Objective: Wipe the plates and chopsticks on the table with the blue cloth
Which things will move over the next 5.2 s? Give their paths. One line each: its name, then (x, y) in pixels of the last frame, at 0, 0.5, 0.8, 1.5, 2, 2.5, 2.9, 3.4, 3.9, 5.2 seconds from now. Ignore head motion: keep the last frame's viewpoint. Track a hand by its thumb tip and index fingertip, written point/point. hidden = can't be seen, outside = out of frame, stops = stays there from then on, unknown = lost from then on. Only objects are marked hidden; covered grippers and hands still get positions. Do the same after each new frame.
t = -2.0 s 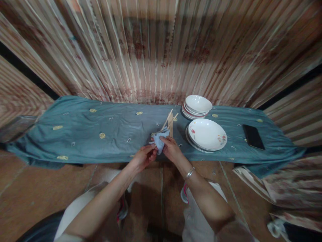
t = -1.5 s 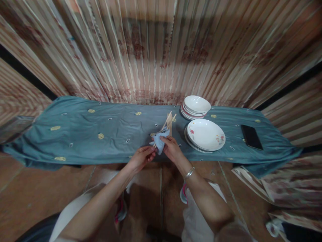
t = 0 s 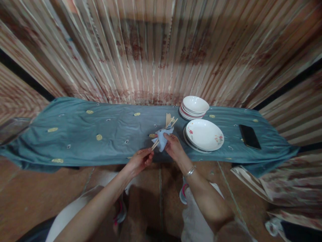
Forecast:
light blue cloth: (163, 137) (157, 143) (166, 136) (169, 134) (156, 143) (156, 143) (161, 139) (169, 134) (174, 131) (158, 142)
right hand: (164, 133)/(162, 134) (157, 138)/(155, 139) (167, 132)/(165, 132) (169, 130)/(167, 130) (155, 139)/(152, 140) (155, 140)/(154, 140) (160, 135)/(159, 135) (169, 130)/(168, 130) (175, 127)/(174, 126) (158, 137)/(155, 138)

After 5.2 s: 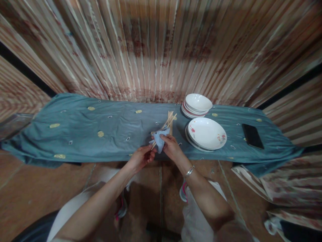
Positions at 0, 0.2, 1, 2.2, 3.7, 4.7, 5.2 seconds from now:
light blue cloth: (159, 139) (159, 140) (173, 131) (158, 141) (146, 159) (148, 157) (152, 157)
pair of wooden chopsticks: (163, 130) (162, 130) (166, 136) (162, 129) (136, 135) (139, 134) (145, 131)
left hand: (154, 144)/(155, 151) (156, 146)/(157, 150) (156, 150)/(155, 153) (156, 144)/(155, 149) (141, 134)/(138, 136) (145, 135)/(140, 138) (148, 134)/(148, 137)
right hand: (159, 135)/(157, 135) (160, 135)/(158, 135) (175, 126)/(173, 125) (157, 137)/(155, 138) (142, 159)/(143, 160) (144, 155)/(144, 157) (149, 153)/(148, 157)

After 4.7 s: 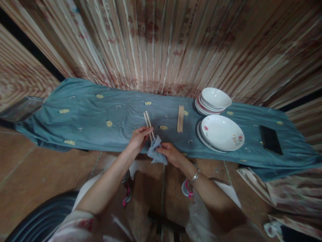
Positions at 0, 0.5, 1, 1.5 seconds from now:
light blue cloth: (157, 151) (161, 151) (169, 148) (181, 146)
pair of wooden chopsticks: (149, 127) (155, 124) (167, 121) (172, 120)
left hand: (156, 128)/(150, 131) (159, 128)/(159, 130) (172, 130)/(170, 130) (177, 124)/(174, 124)
right hand: (153, 149)/(152, 151) (159, 148)/(157, 151) (167, 144)/(164, 147) (180, 145)/(183, 150)

